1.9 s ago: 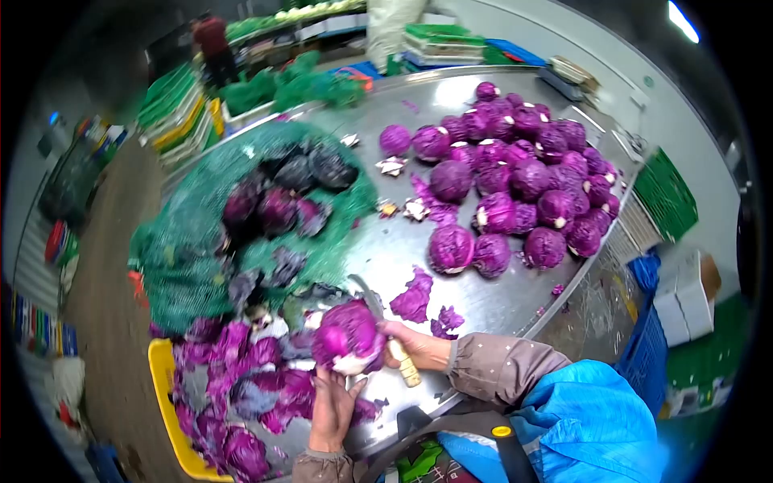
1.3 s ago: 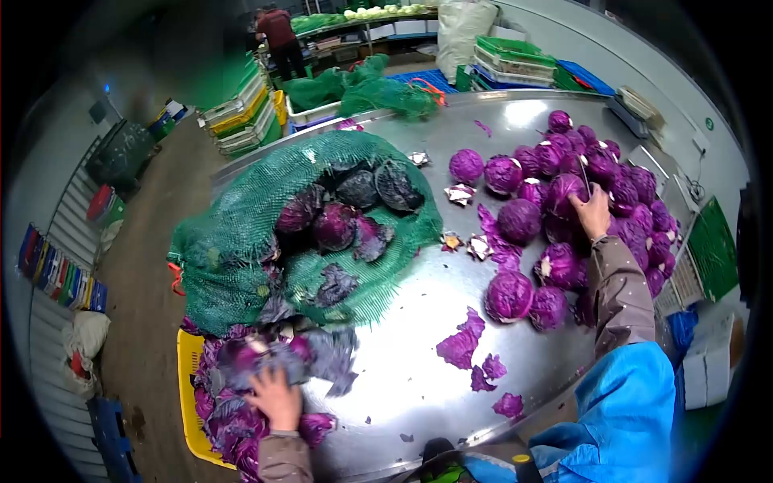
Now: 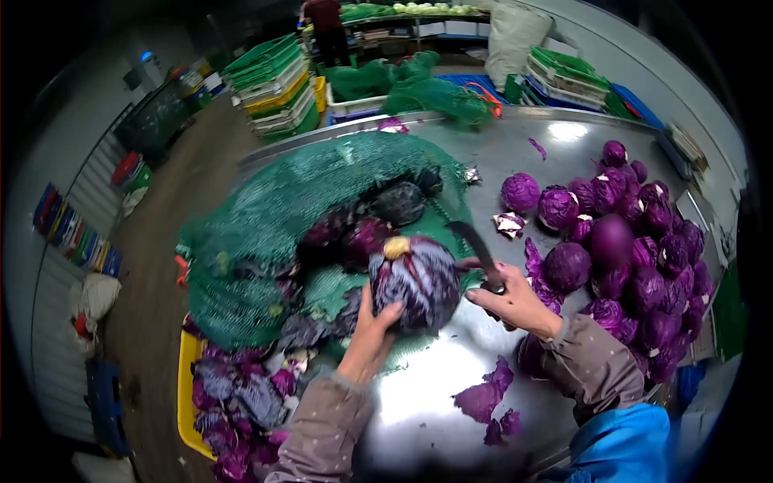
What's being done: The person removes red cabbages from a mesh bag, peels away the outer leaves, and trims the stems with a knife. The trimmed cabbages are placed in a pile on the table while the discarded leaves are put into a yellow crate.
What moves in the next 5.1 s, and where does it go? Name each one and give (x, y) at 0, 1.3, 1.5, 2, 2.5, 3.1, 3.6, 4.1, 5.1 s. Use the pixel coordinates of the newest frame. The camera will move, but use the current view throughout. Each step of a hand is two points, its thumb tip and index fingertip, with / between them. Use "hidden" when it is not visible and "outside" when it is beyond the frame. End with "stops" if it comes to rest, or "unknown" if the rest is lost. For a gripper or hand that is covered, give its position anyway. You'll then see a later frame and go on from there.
curved knife: (483, 260) (369, 407) (348, 412) (282, 398) (217, 416) (300, 418) (351, 415) (286, 427) (284, 427)
red cabbage: (414, 285) (313, 449) (307, 462) (276, 471) (254, 462) (298, 464) (281, 471) (286, 458) (283, 461)
left hand: (400, 303)/(382, 276) (352, 443)/(295, 425) (335, 466)/(285, 435) (324, 475)/(278, 465) (286, 457)/(253, 454) (326, 457)/(285, 440) (307, 466)/(264, 444) (324, 452)/(276, 434) (317, 454)/(272, 438)
right hand: (466, 298)/(464, 269) (375, 416)/(375, 413) (360, 419)/(358, 411) (292, 412)/(296, 402) (229, 426)/(235, 409) (320, 430)/(309, 419) (354, 433)/(355, 420) (313, 436)/(290, 423) (315, 438)/(291, 425)

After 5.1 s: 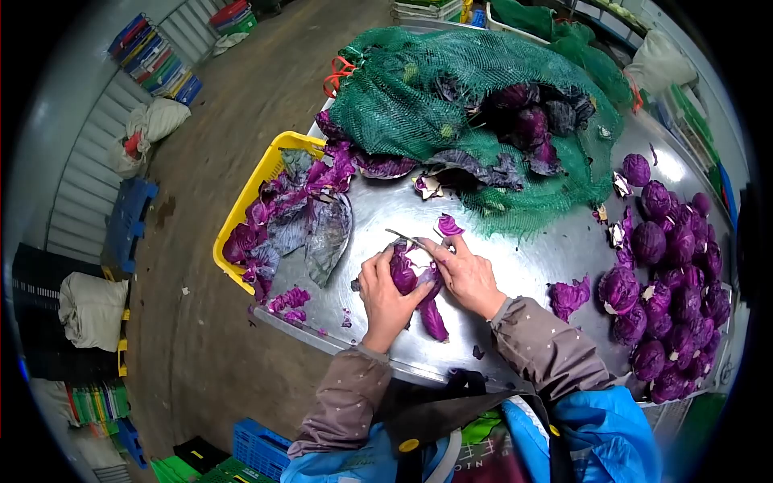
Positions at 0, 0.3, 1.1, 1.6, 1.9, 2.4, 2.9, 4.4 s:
curved knife: (413, 240) (414, 223) (414, 226) (417, 253) (433, 226) (413, 259) (409, 263) (445, 261)
red cabbage: (413, 270) (417, 271) (397, 288) (380, 285) (383, 297) (393, 283) (402, 282) (381, 285)
left hand: (428, 285)/(391, 250) (428, 290)/(394, 253) (413, 304)/(371, 268) (392, 296)/(349, 269) (382, 320)/(356, 273) (416, 291)/(373, 263) (416, 302)/(376, 254) (400, 296)/(354, 268)
right hand: (439, 263)/(424, 239) (423, 241)/(419, 219) (421, 248)/(432, 238) (419, 272)/(427, 266) (433, 255)/(441, 237) (420, 277)/(431, 262) (432, 277)/(412, 257) (442, 286)/(447, 272)

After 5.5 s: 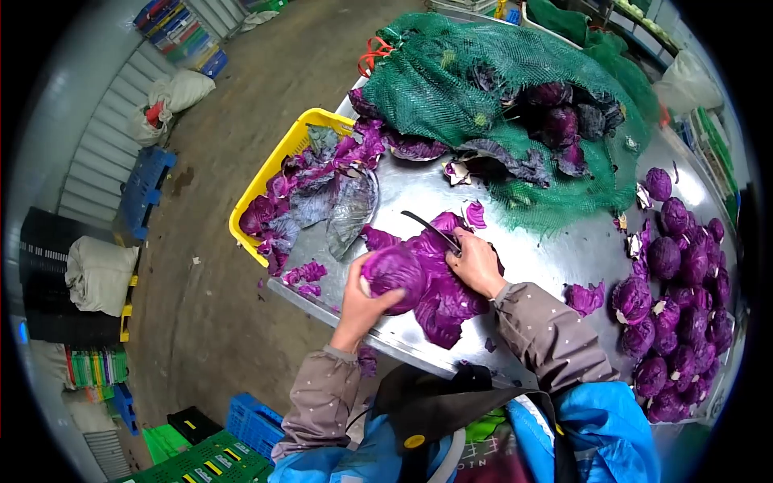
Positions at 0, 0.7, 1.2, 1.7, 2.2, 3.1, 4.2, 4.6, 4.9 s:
curved knife: (438, 234) (462, 236) (687, 304) (724, 282) (608, 151) (594, 219) (478, 227) (483, 253) (494, 245)
red cabbage: (393, 279) (443, 274) (696, 282) (716, 283) (729, 258) hidden hidden hidden hidden
red cabbage: (559, 126) (559, 126) (559, 126) (559, 126) (562, 129) (544, 258) (450, 241) (439, 282) (441, 282)
left hand: (403, 291)/(380, 253) (384, 267)/(450, 263) (549, 306)/(545, 284) (558, 193)/(555, 172) (557, 118)/(534, 119) (533, 265)/(518, 242) (457, 259)/(421, 224) (440, 322)/(407, 270) (439, 287)/(411, 257)
right hand: (450, 254)/(454, 234) (464, 313)/(469, 230) (689, 290)/(683, 291) (714, 284)/(725, 287) (601, 143)/(594, 148) (589, 243)/(581, 229) (491, 248)/(487, 238) (491, 279)/(492, 267) (501, 263)/(498, 257)

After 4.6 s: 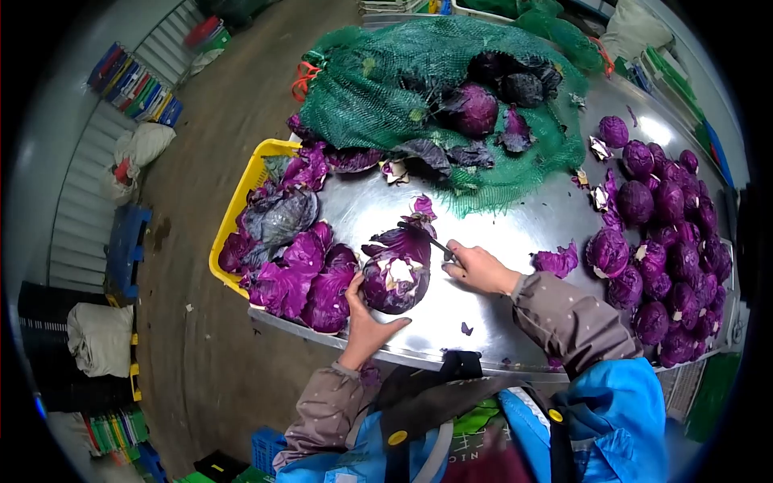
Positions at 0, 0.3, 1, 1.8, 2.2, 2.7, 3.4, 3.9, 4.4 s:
curved knife: (435, 243) (446, 232) (455, 225) (439, 219) (424, 216) (431, 254) (427, 274) (413, 261) (401, 229)
red cabbage: (395, 279) (398, 278) (424, 264) (408, 275) (412, 277) (416, 269) (376, 278) (394, 276) (391, 283)
left hand: (406, 316)/(364, 274) (398, 283)/(367, 261) (436, 275)/(397, 251) (423, 293)/(381, 253) (430, 294)/(389, 258) (436, 282)/(393, 254) (389, 289)/(347, 270) (411, 293)/(367, 260) (403, 303)/(365, 264)
right hand: (447, 265)/(448, 253) (455, 248)/(454, 242) (457, 242)/(458, 223) (452, 243)/(446, 207) (442, 225)/(427, 209) (441, 273)/(429, 247) (430, 289)/(432, 273) (431, 282)/(411, 257) (418, 242)/(406, 225)

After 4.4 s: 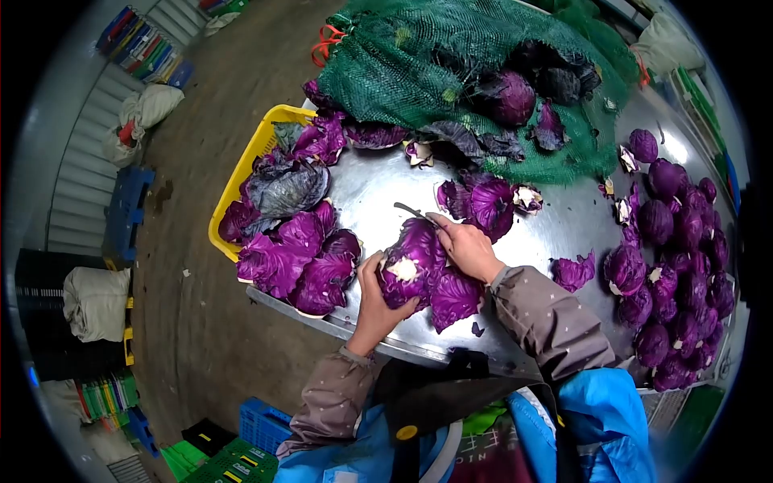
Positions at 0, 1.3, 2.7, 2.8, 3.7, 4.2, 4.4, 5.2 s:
curved knife: (422, 217) (436, 214) (532, 163) (504, 187) (458, 212) (487, 191) (450, 237) (431, 203)
red cabbage: (407, 277) (312, 215) hidden hidden hidden hidden hidden hidden
red cabbage: (507, 99) (507, 99) (464, 159) (436, 187) (428, 231) (407, 266) (410, 264) (424, 269)
left hand: (416, 298)/(380, 253) (310, 220)/(280, 208) (453, 152)/(435, 137) (440, 205)/(401, 153) (444, 259)/(412, 209) (423, 299)/(371, 245) (426, 291)/(376, 244) (426, 294)/(399, 239)
right hand: (439, 234)/(427, 213) (435, 246)/(446, 217) (514, 190)/(513, 177) (492, 217)/(494, 200) (482, 235)/(478, 227) (494, 213)/(490, 198) (472, 253)/(470, 246) (443, 210)/(448, 211)

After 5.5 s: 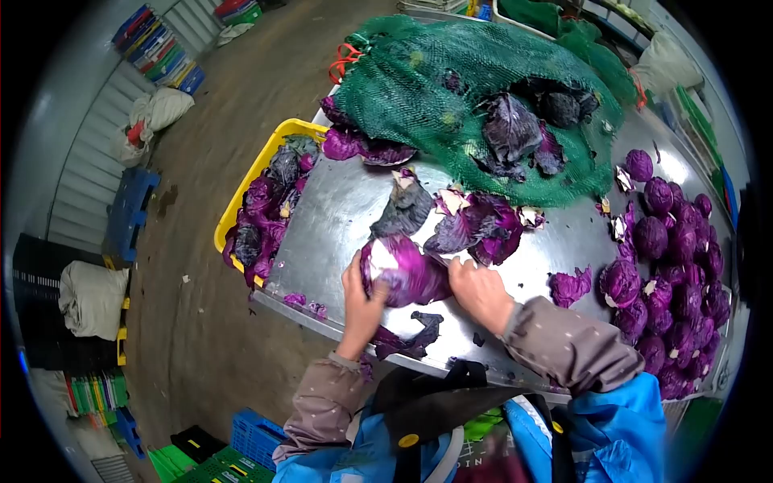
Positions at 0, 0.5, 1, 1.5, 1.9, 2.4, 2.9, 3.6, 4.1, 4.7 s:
curved knife: (443, 261) (405, 246) (436, 223) (460, 254) (402, 247) (398, 215) (438, 218) (449, 241) (382, 250) (435, 233)
red cabbage: (391, 270) (405, 270) (399, 283) (403, 273) (408, 275) (406, 271) (411, 276) (385, 277) (392, 276) (378, 282)
left hand: (392, 282)/(358, 253) (423, 282)/(381, 247) (408, 310)/(375, 258) (416, 292)/(371, 252) (423, 299)/(381, 255) (419, 297)/(378, 258) (417, 306)/(389, 256) (401, 304)/(356, 257) (412, 295)/(366, 255) (388, 304)/(346, 264)
right hand: (460, 277)/(461, 267) (435, 272)/(412, 244) (442, 244)/(445, 227) (464, 270)/(471, 251) (428, 253)/(401, 242) (419, 231)/(402, 214) (433, 245)/(443, 218) (447, 264)/(452, 235) (421, 258)/(392, 242) (436, 251)/(439, 244)

